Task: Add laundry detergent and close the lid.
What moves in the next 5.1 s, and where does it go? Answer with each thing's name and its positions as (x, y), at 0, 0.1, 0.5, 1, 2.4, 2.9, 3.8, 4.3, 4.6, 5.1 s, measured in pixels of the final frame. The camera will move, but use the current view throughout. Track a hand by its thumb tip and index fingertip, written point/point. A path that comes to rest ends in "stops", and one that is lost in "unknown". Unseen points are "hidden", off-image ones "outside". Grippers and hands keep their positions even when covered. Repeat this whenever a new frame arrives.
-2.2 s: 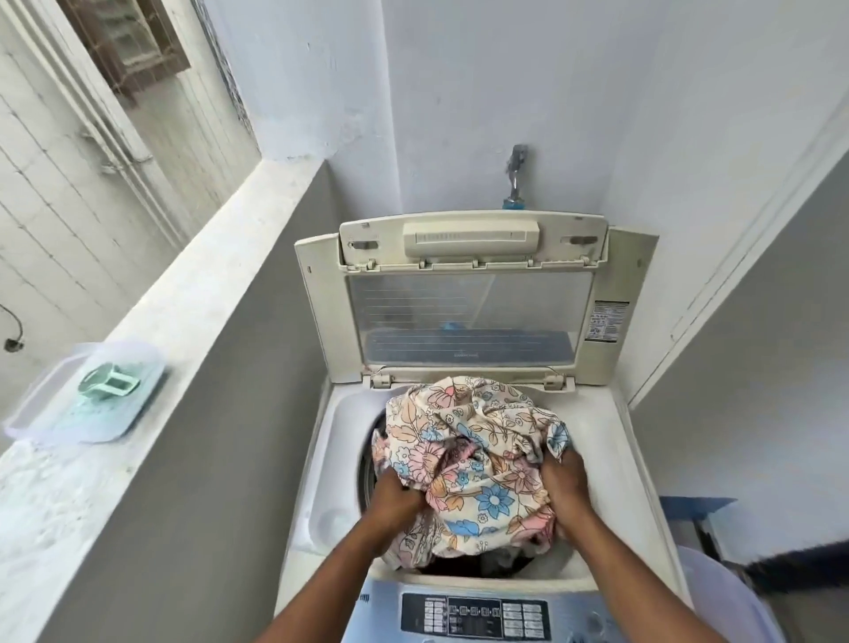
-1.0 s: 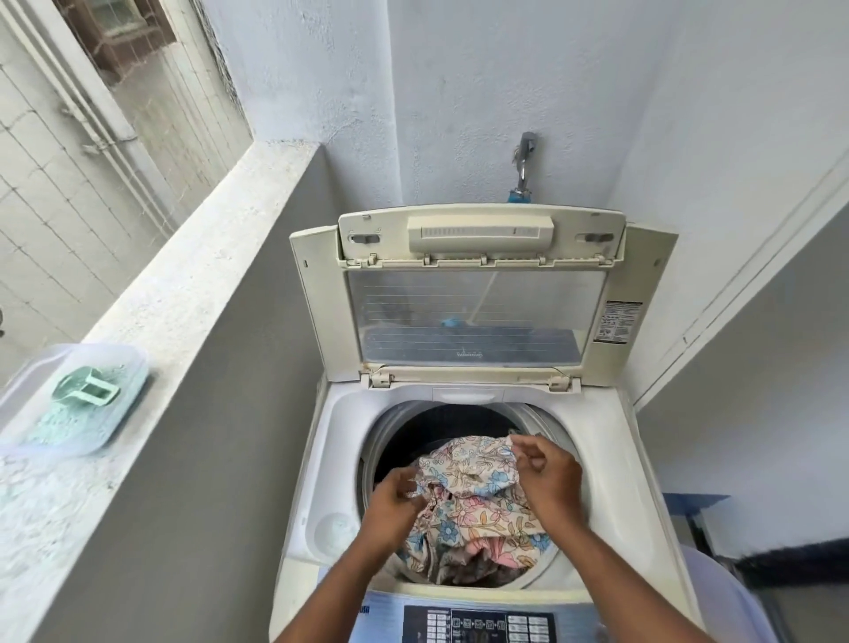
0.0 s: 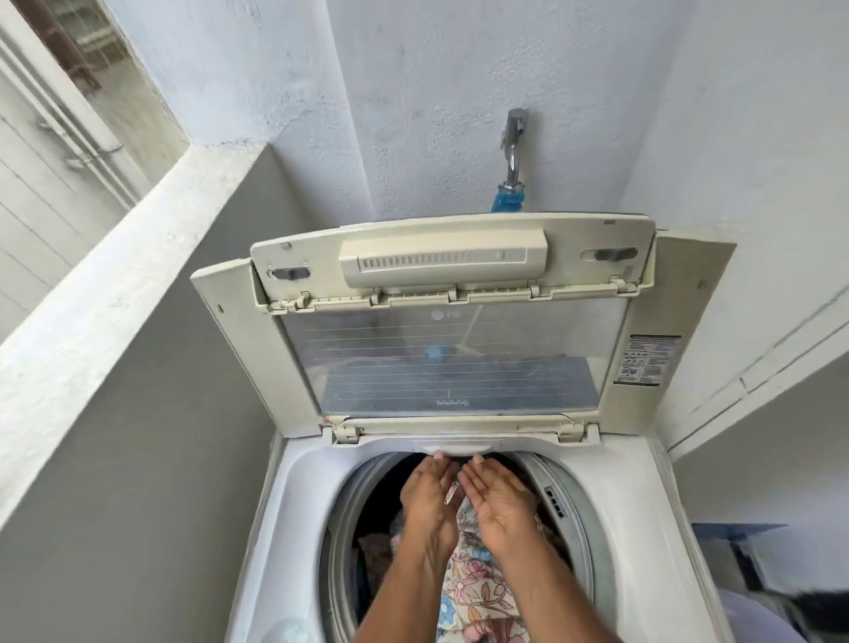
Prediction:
white detergent drawer: (459, 449) (457, 448) (455, 447) (454, 451) outside stops
left hand: (446, 463)/(450, 456) (447, 459)/(450, 453) (449, 453)/(451, 453) (448, 464)/(448, 472) (265, 486)/(244, 472) outside outside outside outside outside
right hand: (470, 468)/(479, 461) (468, 461)/(472, 458) (465, 457)/(469, 452) (466, 466)/(473, 465) (331, 458)/(349, 429) outside outside outside outside outside

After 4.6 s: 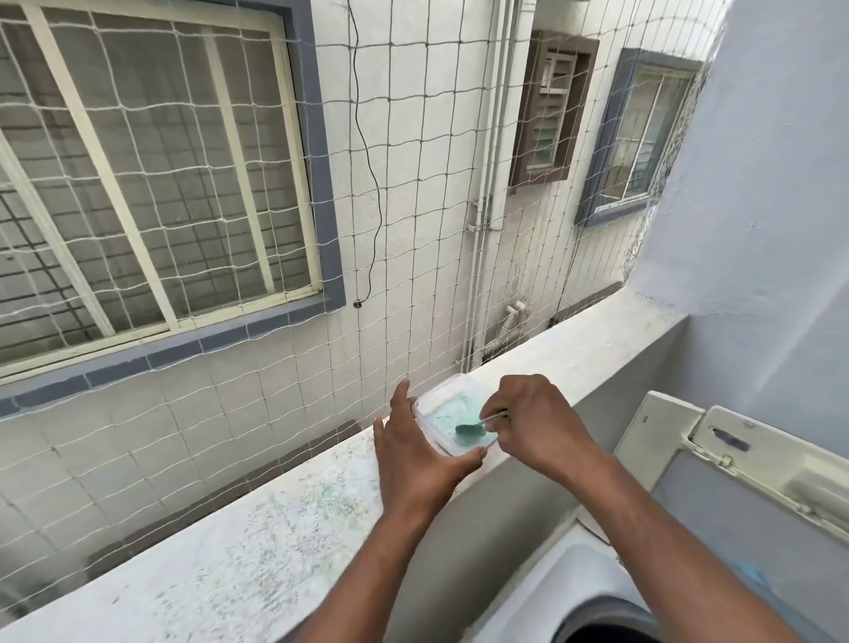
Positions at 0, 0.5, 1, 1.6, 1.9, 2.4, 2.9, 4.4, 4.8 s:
green plastic scoop: (475, 430) (459, 426) (477, 429) (471, 429) (477, 421) (522, 413) (678, 502) outside outside
left hand: (489, 450)/(410, 378) (487, 448)/(410, 378) (488, 447)/(409, 378) (487, 449)/(407, 379) (487, 449)/(403, 379) (482, 445)/(406, 382) (496, 463)/(467, 407) outside outside
right hand: (495, 421)/(482, 419) (485, 424)/(473, 419) (497, 424)/(485, 419) (495, 434)/(490, 430) (499, 430)/(498, 425) (544, 422)/(545, 416) (707, 527)/(710, 520) outside outside

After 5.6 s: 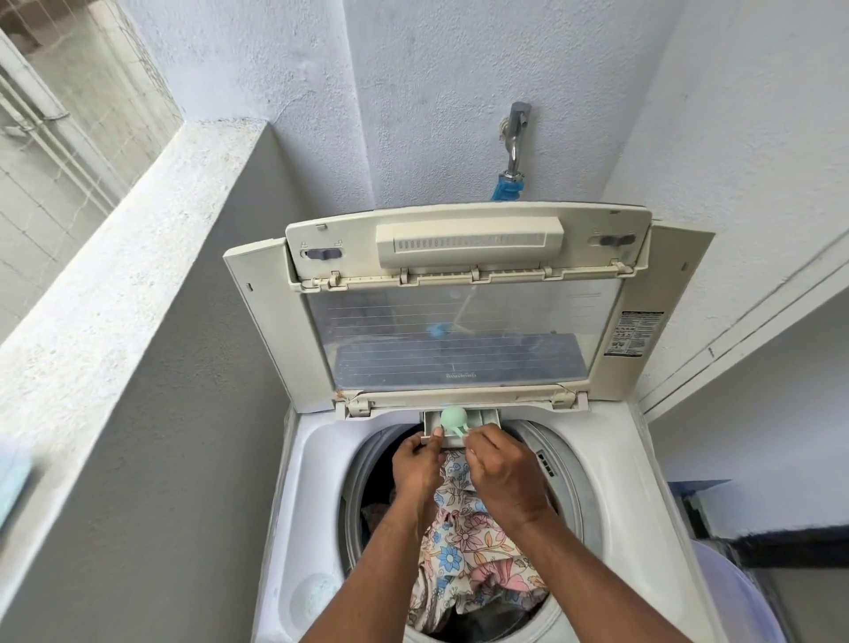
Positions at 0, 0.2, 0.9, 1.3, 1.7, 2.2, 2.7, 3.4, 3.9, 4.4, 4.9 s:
green plastic scoop: (455, 420) (464, 420) (335, 406) (18, 449) outside outside outside stops
left hand: (439, 431)/(436, 437) (431, 429)/(420, 435) (299, 415)/(284, 409) outside outside outside outside (425, 449)/(379, 382) (460, 446)/(417, 396) (450, 445)/(434, 435) (446, 422)/(427, 418)
right hand: (471, 449)/(467, 441) (475, 443)/(475, 435) (379, 416)/(390, 407) (82, 436)/(97, 429) outside outside (102, 445)/(128, 445) (463, 411)/(486, 366) (494, 435)/(513, 393) (480, 451)/(497, 428) (487, 431)/(496, 422)

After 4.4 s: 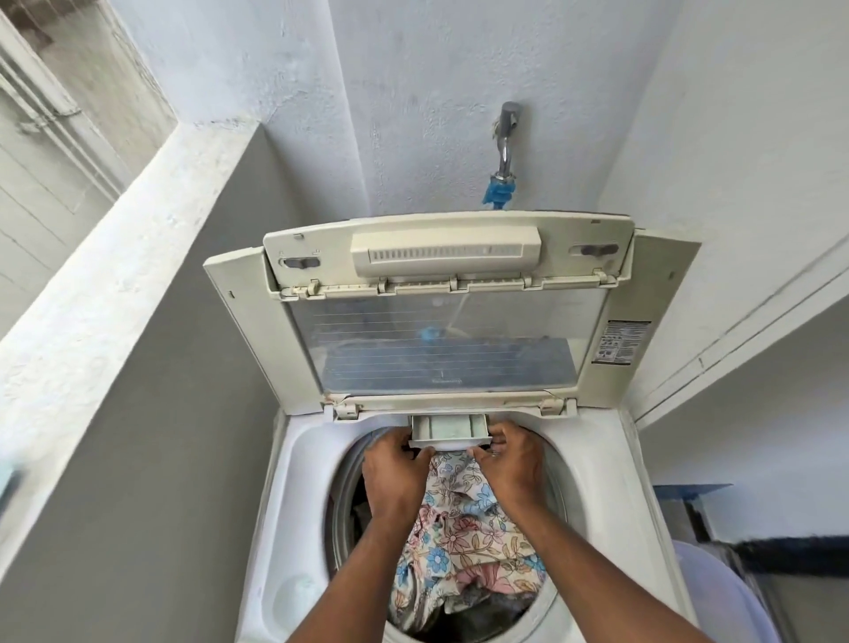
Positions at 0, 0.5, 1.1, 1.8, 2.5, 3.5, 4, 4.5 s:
washing machine lid with window: (447, 325) (447, 325) (447, 325) (447, 325) (451, 339) (450, 369) (455, 423) (456, 500)
left hand: (436, 450)/(420, 438) (432, 426)/(414, 421) (430, 419)/(413, 425) (441, 446)/(418, 422) (416, 286)/(396, 196) (400, 362)/(383, 293) (410, 491)/(387, 434) outside/(409, 624)
right hand: (467, 455)/(485, 432) (474, 436)/(483, 427) (485, 424)/(488, 426) (471, 425)/(489, 415) (490, 260)/(494, 202) (495, 352)/(496, 284) (498, 489)/(493, 414) outside/(495, 611)

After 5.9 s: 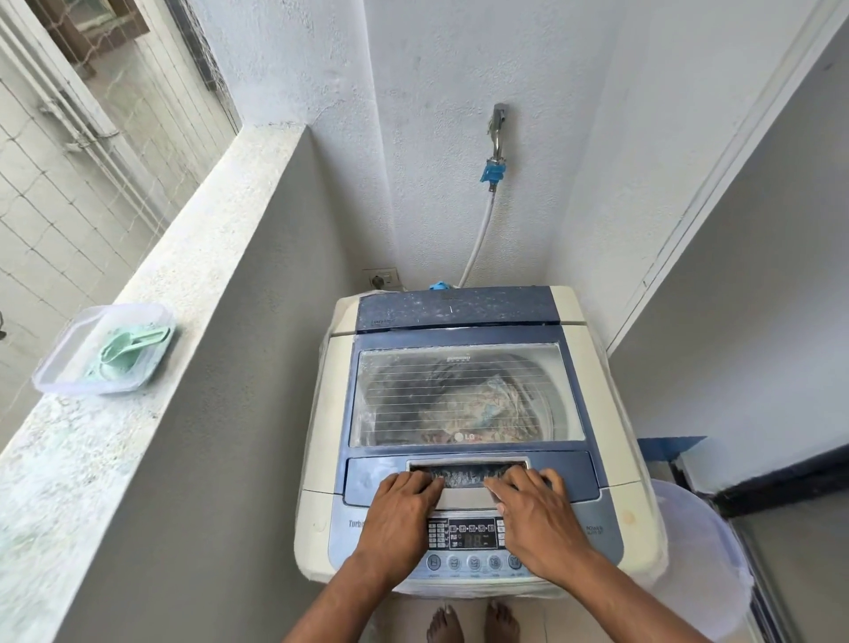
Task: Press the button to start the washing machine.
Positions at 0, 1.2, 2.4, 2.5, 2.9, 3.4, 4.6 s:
left hand: (420, 524)/(441, 485) (419, 590)/(407, 521) (411, 578)/(369, 501) stops
right hand: (506, 506)/(485, 481) (544, 568)/(530, 508) (569, 624)/(576, 553) (573, 617)/(581, 542) (616, 621)/(588, 532) (616, 618)/(589, 531) outside/(589, 552)

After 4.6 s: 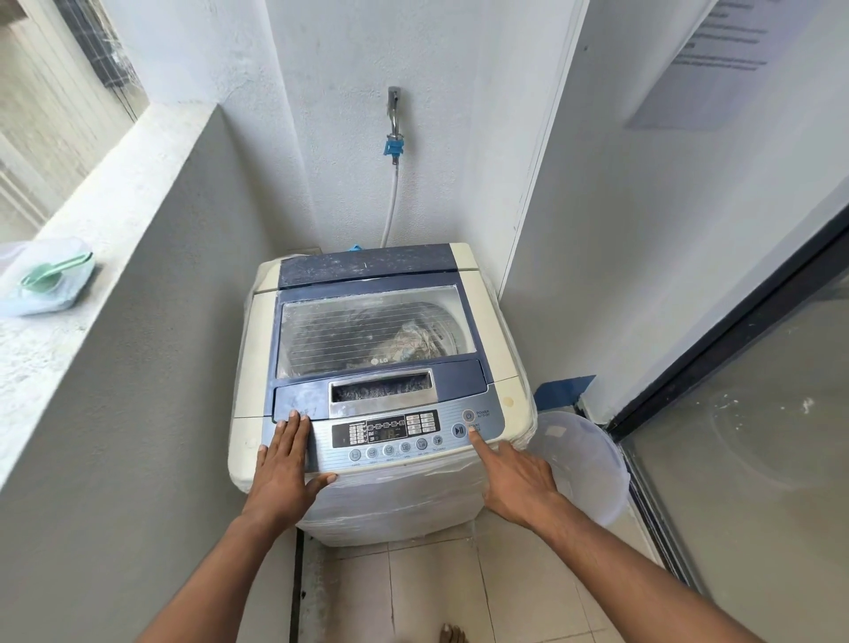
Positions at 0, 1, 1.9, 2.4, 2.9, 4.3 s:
right hand: (493, 488)/(475, 422) (473, 482)/(480, 427) (468, 485)/(470, 446) (451, 491)/(462, 445) (381, 561)/(373, 484) (354, 514)/(353, 440)

